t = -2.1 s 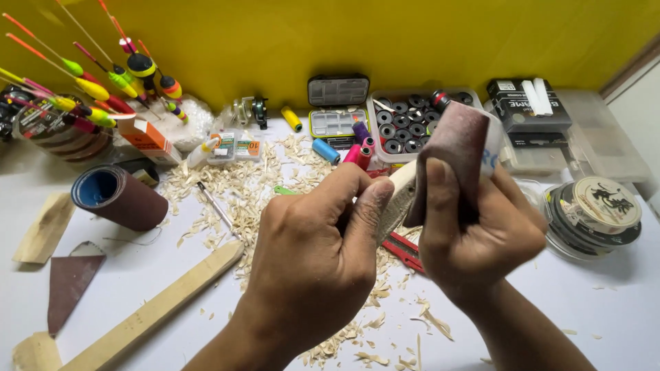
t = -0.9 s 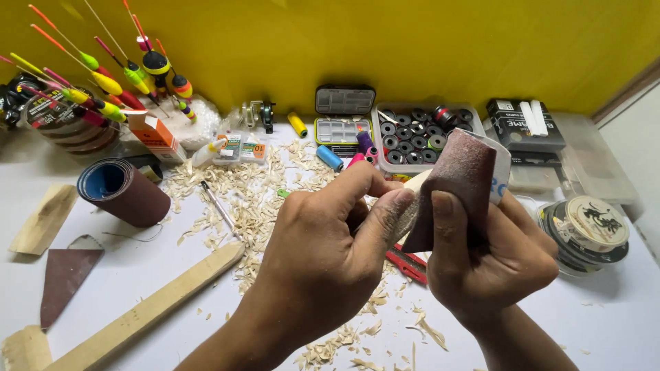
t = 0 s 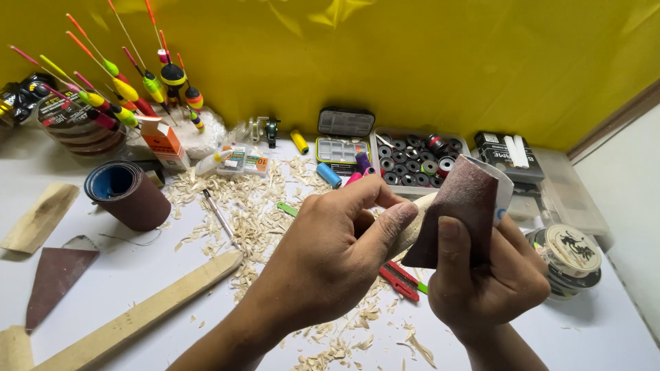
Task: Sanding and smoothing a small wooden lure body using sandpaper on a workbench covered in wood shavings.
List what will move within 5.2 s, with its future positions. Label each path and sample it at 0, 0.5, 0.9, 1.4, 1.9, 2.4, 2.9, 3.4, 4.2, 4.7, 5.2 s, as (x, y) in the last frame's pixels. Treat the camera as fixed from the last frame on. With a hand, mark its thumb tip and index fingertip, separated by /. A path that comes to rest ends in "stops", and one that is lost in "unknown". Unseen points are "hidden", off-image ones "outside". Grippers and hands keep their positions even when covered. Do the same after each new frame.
carved wooden lure body: (410, 229) (392, 207) (403, 211) (402, 194) (407, 218) (408, 219) (408, 222) (421, 216) (416, 218) stops
folded maroon sandpaper sheet: (468, 206) (485, 200) (505, 165) (528, 164) (485, 187) (502, 181) (508, 183) (507, 190) (491, 205) (496, 221) (486, 229)
left hand: (410, 211)/(393, 234) (422, 243)/(407, 209) (406, 228)/(408, 245) (389, 209)/(404, 217) (412, 236)/(391, 244) (413, 236)/(384, 250) (413, 241)/(388, 252) (408, 226)/(393, 252) (399, 224)/(384, 252) (402, 229)/(387, 257) (407, 228)/(382, 262)
right hand: (453, 221)/(459, 270) (479, 216)/(489, 262) (491, 197)/(466, 190) (488, 197)/(486, 186) (467, 219)/(476, 251) (477, 199)/(473, 221) (480, 198)/(479, 218) (470, 209)/(488, 270) (448, 213)/(453, 220) (459, 223)/(458, 224) (450, 234)/(447, 233)

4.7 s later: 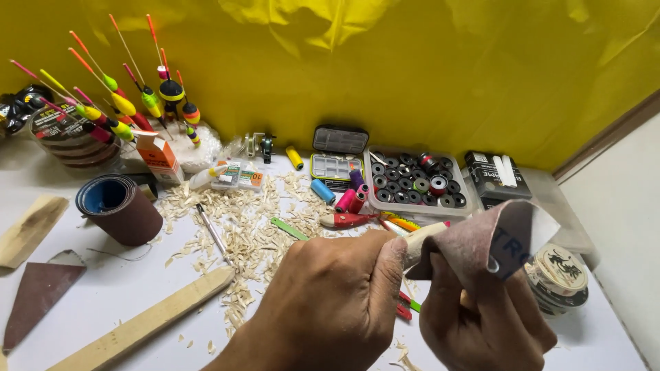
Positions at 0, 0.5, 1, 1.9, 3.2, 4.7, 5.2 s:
carved wooden lure body: (412, 245) (413, 241) (417, 242) (414, 239) (421, 255) (422, 260) (419, 255)
folded maroon sandpaper sheet: (487, 241) (478, 249) (504, 219) (481, 245) (523, 219) (525, 233) (521, 211)
left hand: (397, 249)/(383, 276) (403, 247)/(378, 281) (406, 247)/(391, 274) (399, 247)/(388, 276) (413, 269)/(405, 269) (418, 269)/(401, 286) (414, 268)/(402, 278)
right hand: (452, 243)/(451, 244) (443, 253)/(440, 253) (465, 232)/(478, 222) (450, 250)/(445, 252) (477, 219)/(492, 218) (483, 222)/(489, 228) (471, 213)/(490, 216)

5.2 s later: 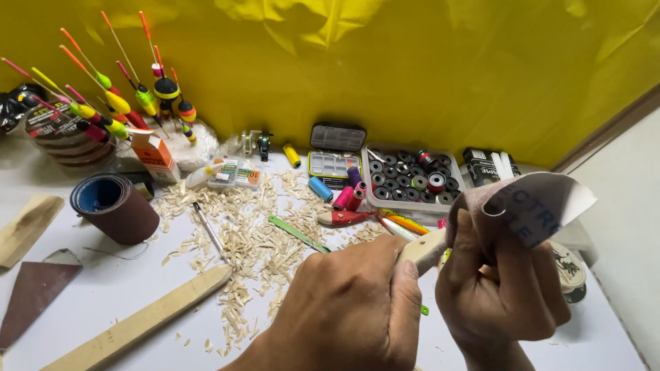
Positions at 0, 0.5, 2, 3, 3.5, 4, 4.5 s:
carved wooden lure body: (416, 255) (408, 249) (405, 241) (392, 239) (394, 238) (397, 238) (401, 239)
folded maroon sandpaper sheet: (518, 209) (493, 221) (490, 195) (478, 234) (483, 218) (472, 196) (476, 194)
left hand: (410, 268)/(398, 277) (400, 262)/(388, 276) (398, 255)/(387, 263) (389, 250)/(379, 263) (393, 251)/(379, 263) (392, 249)/(374, 268) (392, 246)/(379, 272)
right hand: (467, 212)/(487, 215) (449, 223)/(460, 233) (450, 205)/(470, 198) (432, 233)/(444, 228) (437, 220)/(456, 202) (437, 205)/(446, 246) (439, 200)/(447, 243)

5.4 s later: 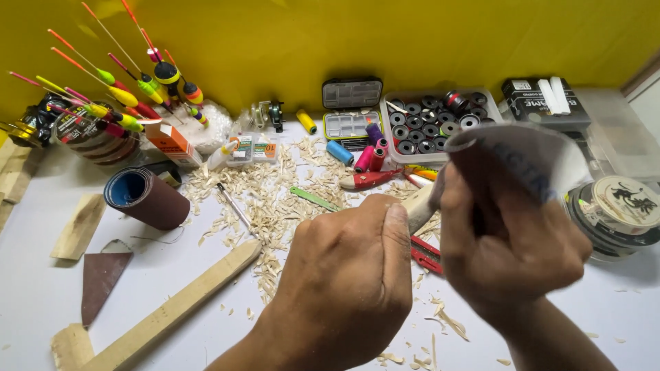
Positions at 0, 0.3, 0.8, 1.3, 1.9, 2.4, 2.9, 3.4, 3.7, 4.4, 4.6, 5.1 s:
carved wooden lure body: (416, 208) (411, 207) (417, 202) (409, 204) (436, 205) (416, 209) (420, 219) (432, 216) (427, 221) (421, 219) (421, 220) (424, 215)
folded maroon sandpaper sheet: (514, 163) (504, 179) (521, 137) (538, 157) (545, 202) (515, 213) (549, 200) (566, 173) (559, 184) (549, 198) (529, 231) (535, 233)
left hand: (399, 211)/(391, 246) (396, 212)/(389, 244) (405, 214)/(400, 227) (416, 215)/(420, 186) (417, 222)/(427, 189) (425, 227)/(411, 189) (428, 229)/(403, 208) (435, 232)/(407, 216) (433, 235)/(403, 224) (426, 233)/(389, 225) (425, 234)/(387, 223) (418, 225)/(385, 216)
right hand: (460, 167)/(482, 151) (454, 175)/(466, 163) (465, 147)/(482, 129) (477, 159)/(496, 148) (499, 188)/(490, 196) (475, 218)/(491, 205) (502, 182)/(511, 180) (513, 155)/(533, 157) (498, 170)/(524, 170) (502, 179)/(488, 188) (477, 209)/(493, 227) (491, 215)/(452, 234)

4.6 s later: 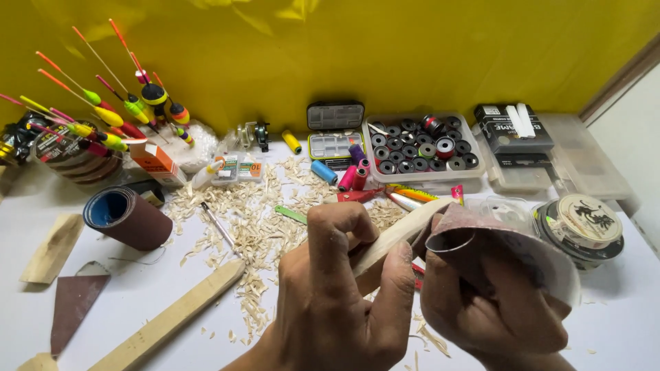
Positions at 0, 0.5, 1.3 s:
folded maroon sandpaper sheet: (497, 247) (500, 249) (547, 232)
right hand: (451, 227)/(466, 243) (462, 232)/(428, 250) (493, 196)/(502, 218)

